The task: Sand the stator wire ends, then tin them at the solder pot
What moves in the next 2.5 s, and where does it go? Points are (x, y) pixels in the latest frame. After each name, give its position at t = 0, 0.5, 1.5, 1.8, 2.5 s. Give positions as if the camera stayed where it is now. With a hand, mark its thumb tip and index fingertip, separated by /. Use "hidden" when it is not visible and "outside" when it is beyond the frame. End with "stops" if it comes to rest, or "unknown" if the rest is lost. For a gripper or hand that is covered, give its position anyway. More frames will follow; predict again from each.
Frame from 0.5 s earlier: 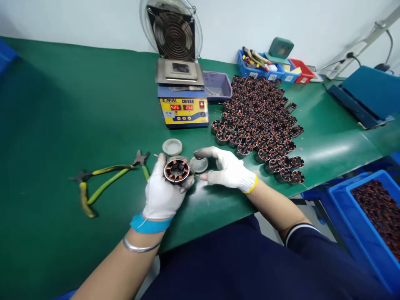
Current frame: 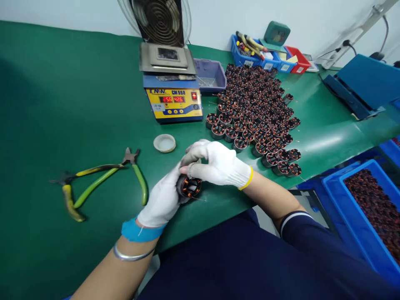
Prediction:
black stator with copper windings: (189, 187) (183, 194) (197, 174) (206, 176) (209, 170)
right hand: (180, 168)/(181, 171) (176, 183)/(175, 189) (194, 185)/(189, 154) (204, 188)/(195, 153) (213, 179)/(197, 158)

